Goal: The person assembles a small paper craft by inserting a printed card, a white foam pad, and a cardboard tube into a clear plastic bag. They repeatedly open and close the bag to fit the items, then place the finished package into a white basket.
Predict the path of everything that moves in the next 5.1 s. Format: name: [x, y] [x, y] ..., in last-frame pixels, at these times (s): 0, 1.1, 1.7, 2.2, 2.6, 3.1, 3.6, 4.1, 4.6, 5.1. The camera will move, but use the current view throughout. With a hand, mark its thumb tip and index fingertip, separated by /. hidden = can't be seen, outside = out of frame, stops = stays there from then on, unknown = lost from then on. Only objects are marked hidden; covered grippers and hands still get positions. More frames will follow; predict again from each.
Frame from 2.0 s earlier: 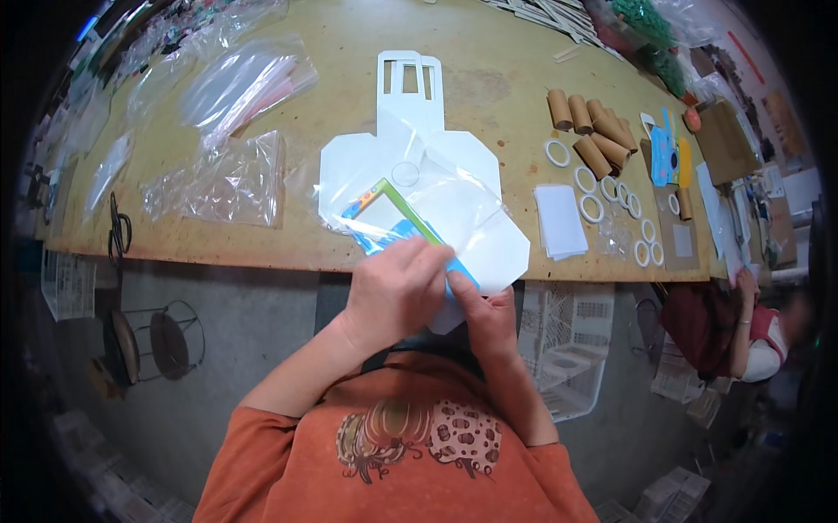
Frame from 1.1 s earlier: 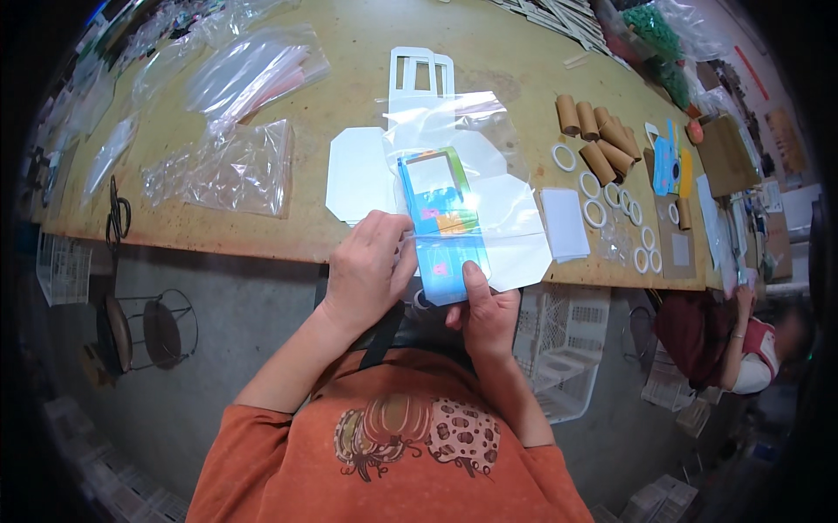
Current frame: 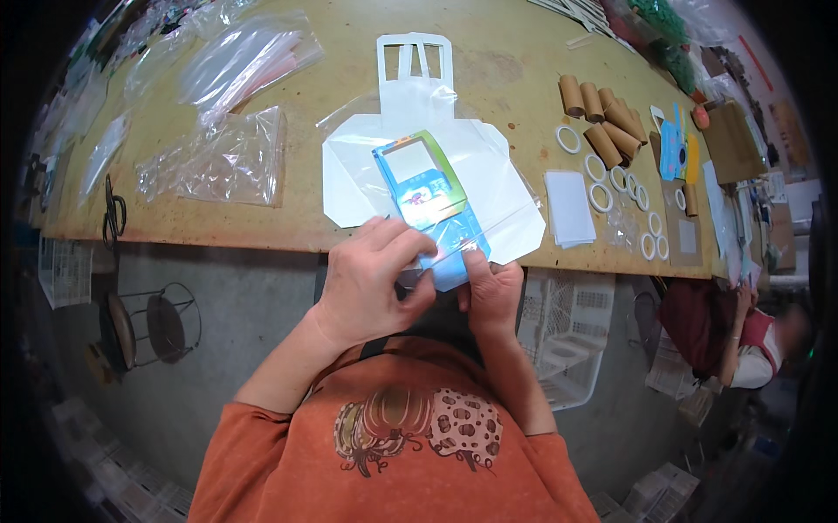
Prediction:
folded blue printed card: [432, 209] [381, 166] [388, 138] [387, 131] [378, 134] [376, 146] [380, 149] [390, 165] stops
clear zip bag: [429, 177] [425, 165] [419, 162] [418, 150] [410, 161] [407, 162] [411, 174] [417, 186] [411, 182] [419, 181]
translucent white sheet: [570, 207] [570, 207] [562, 203] [564, 217] [442, 294] [442, 250] [460, 232] [460, 232] [448, 200] [449, 178]
left hand: [423, 270]/[430, 246] [459, 245]/[472, 232] [424, 222]/[431, 214] [406, 230]/[417, 212] [388, 212]/[388, 203] [405, 207]/[402, 202] [429, 241]/[428, 225] [387, 170]/[399, 139] [378, 168]/[393, 134] [373, 167]/[391, 134]
right hand: [468, 242]/[455, 247] [455, 236]/[437, 234] [563, 240]/[568, 206] [587, 240]/[579, 214] [471, 291]/[460, 282] [471, 269]/[461, 247] [465, 242]/[451, 228] [484, 256]/[472, 239] [453, 231]/[444, 205] [443, 223]/[438, 216]

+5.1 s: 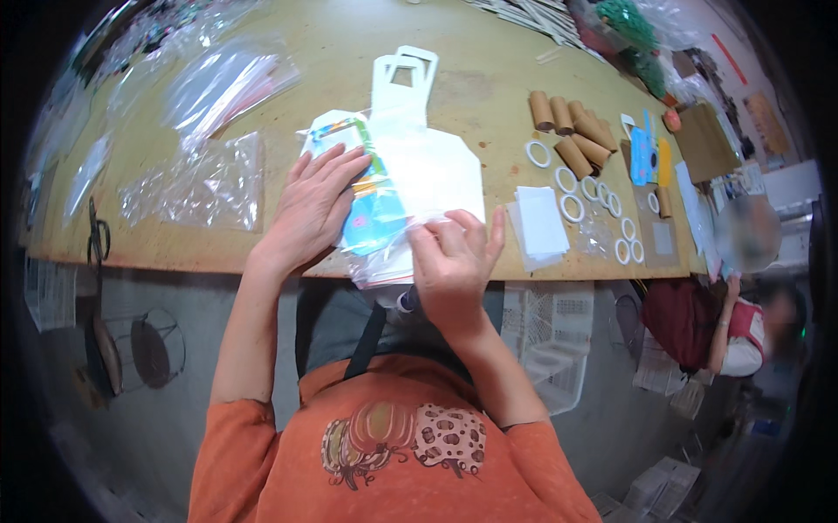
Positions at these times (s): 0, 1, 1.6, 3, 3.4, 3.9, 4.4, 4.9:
white tape ring: [571, 208] [528, 251] [418, 239] [405, 226] [396, 225] [390, 225] [383, 224] [397, 223]
small clear lens: hidden hidden hidden hidden hidden hidden [586, 235] [424, 265]
left hand: [347, 191]/[364, 158] [341, 191]/[357, 162] [348, 189]/[363, 162] [365, 201]/[369, 174] [372, 204]/[366, 180] [374, 207]/[373, 178] [369, 205]/[371, 177] [383, 201]/[382, 176]
right hand: [418, 242]/[413, 236] [531, 278]/[534, 270] [438, 268]/[429, 258] [418, 255]/[413, 243] [409, 260]/[401, 242] [546, 254]/[554, 241] [589, 244]/[591, 243] [438, 256]/[432, 263]

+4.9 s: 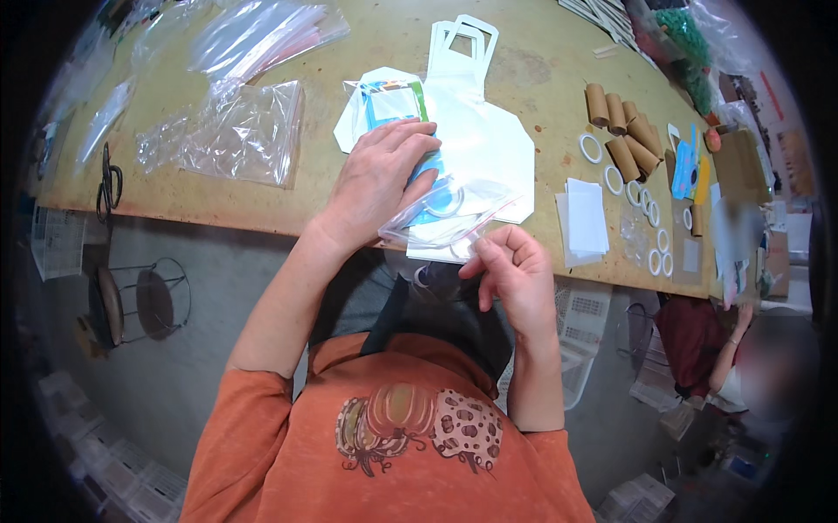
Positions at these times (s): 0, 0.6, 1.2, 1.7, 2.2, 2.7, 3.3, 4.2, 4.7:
folded blue printed card: [409, 146] [407, 133] [404, 139] [404, 139] [404, 144] [406, 144] [380, 159] [369, 172] [373, 176]
clear zip bag: [439, 170] [445, 167] [407, 168] [394, 167] [424, 169] [436, 164] [418, 168] [418, 190] [418, 190]
white tape ring: [444, 197] [435, 198] [426, 198] [426, 198] [431, 196] [436, 193] [445, 187] [429, 184] [422, 190]
small clear lens: [463, 246] [461, 193] hidden hidden hidden hidden hidden hidden hidden
brown cardboard tube: [622, 160] [622, 160] [613, 154] [596, 173] [560, 233] [472, 224] [474, 213] [467, 199] [459, 184]
left hand: [429, 172]/[432, 145] [438, 178]/[434, 148] [419, 184]/[426, 148] [417, 182]/[424, 147] [432, 187]/[433, 146] [431, 185]/[435, 149] [456, 259]/[470, 249] [383, 193]/[399, 147] [379, 195]/[400, 142]
right hand: [480, 239]/[472, 246] [461, 194]/[465, 209] [616, 171]/[627, 169] [584, 195]/[603, 185] [544, 260]/[566, 235] [470, 247]/[491, 220] [462, 240]/[494, 218] [479, 220]/[515, 177] [468, 182]/[490, 162]

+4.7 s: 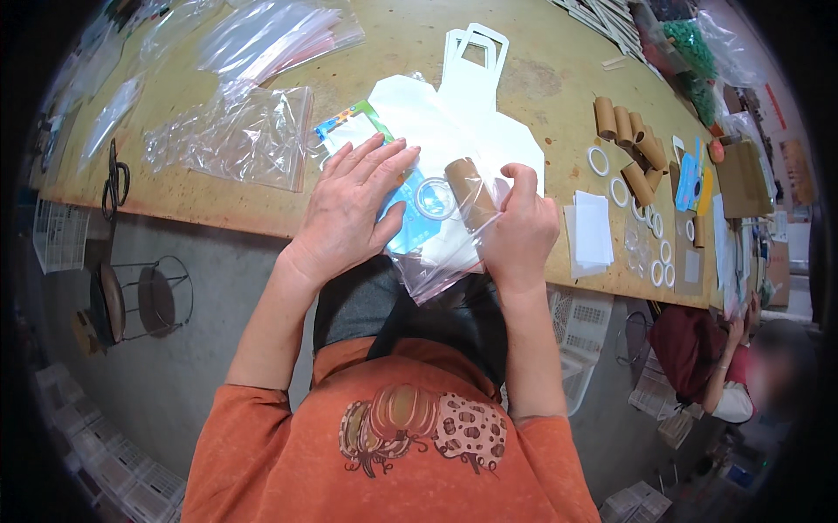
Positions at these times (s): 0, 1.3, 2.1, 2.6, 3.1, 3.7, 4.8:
folded blue printed card: [386, 183] [353, 146] hidden hidden hidden hidden hidden
clear zip bag: [426, 196] [412, 170] [377, 254] [452, 315] [539, 321] [569, 334] [569, 334]
brown cardboard tube: [471, 194] [472, 166] hidden hidden hidden hidden hidden
left hand: [392, 202]/[414, 150] [373, 195]/[400, 164] [304, 214]/[331, 194] [521, 319]/[531, 314] [500, 344]/[493, 343] [330, 157]/[304, 119] [283, 53]/[278, 48]
right hand: [479, 192]/[501, 172] [502, 206]/[510, 176] [588, 315]/[608, 321] [540, 316]/[553, 312] [611, 326]/[603, 330] [633, 346]/[641, 342] [568, 321]/[571, 316]

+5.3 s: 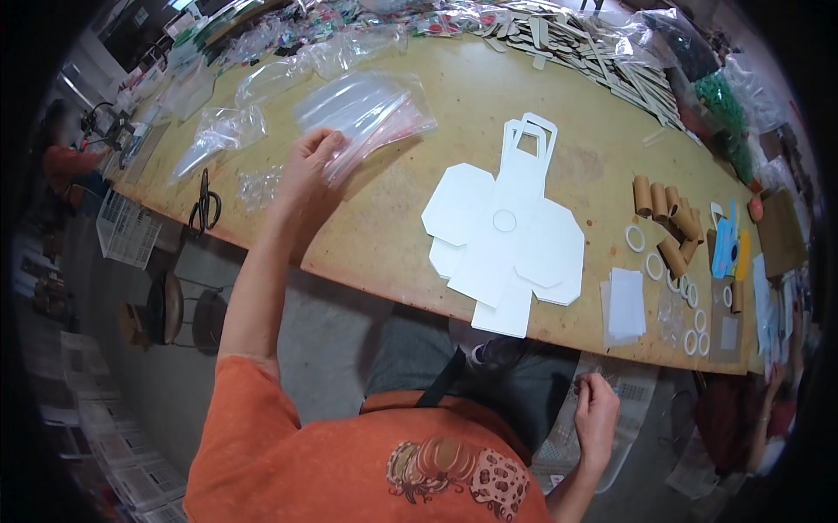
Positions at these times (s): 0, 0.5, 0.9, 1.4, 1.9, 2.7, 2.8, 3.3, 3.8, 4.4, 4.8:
clear zip bag: [364, 128] [376, 193] [372, 189] [362, 194] [369, 194] [390, 197] [377, 194] [384, 204] stops
die-cut printed card with white back: [504, 221] [504, 221] [504, 221] [504, 221] [504, 221] [504, 221] [504, 221] [509, 221] [520, 233] [518, 230] [513, 244]
left hand: [340, 134]/[347, 143] [394, 245]/[393, 233] [371, 236]/[371, 228] [381, 251]/[384, 241] [375, 246]/[369, 237] [329, 240]/[351, 213] [331, 233]/[343, 205] [473, 296]/[485, 265] [496, 343]/[506, 335] [475, 212]/[458, 170] [478, 234]/[481, 213]
right hand: [585, 384]/[582, 380] [474, 358]/[471, 347] [400, 240]/[396, 251] [392, 238]/[389, 251] [398, 236]/[412, 233] [421, 227]/[436, 202] [420, 286]/[441, 242] [502, 339]/[537, 301] [536, 330]/[548, 299] [508, 312]/[530, 282] [503, 318]/[529, 283]

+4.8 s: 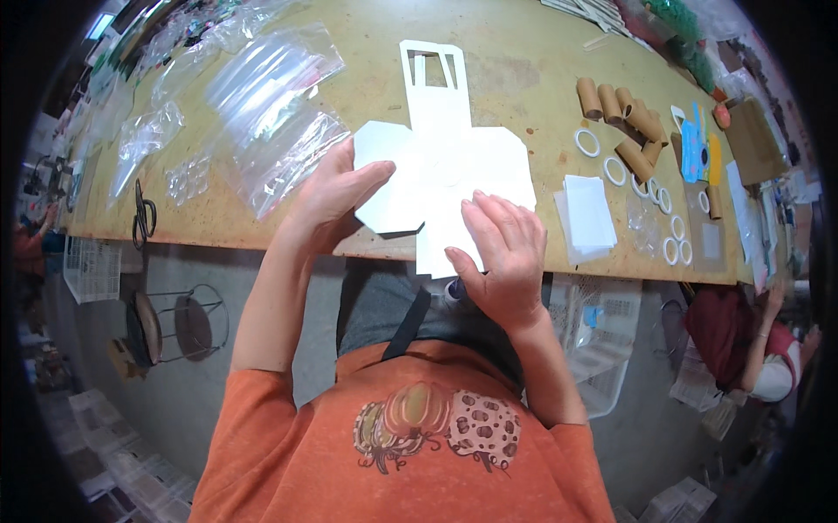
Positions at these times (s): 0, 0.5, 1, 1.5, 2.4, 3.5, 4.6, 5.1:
die-cut printed card with white back: [445, 167] [430, 197] [429, 196] [432, 195] [397, 178] [421, 317] [447, 234] [455, 351]
left hand: [397, 164]/[402, 141] [325, 196]/[342, 167] [413, 226]/[385, 164] [437, 229]/[437, 185] [372, 173]/[394, 155] [454, 291]/[462, 272] [434, 233]/[449, 213] [441, 357]/[458, 337]
right hand: [448, 250]/[469, 206] [415, 273]/[432, 216] [409, 265]/[423, 211] [446, 263]/[453, 230] [475, 274]/[506, 222] [455, 297]/[459, 254] [547, 259]/[531, 211] [474, 324]/[452, 298]

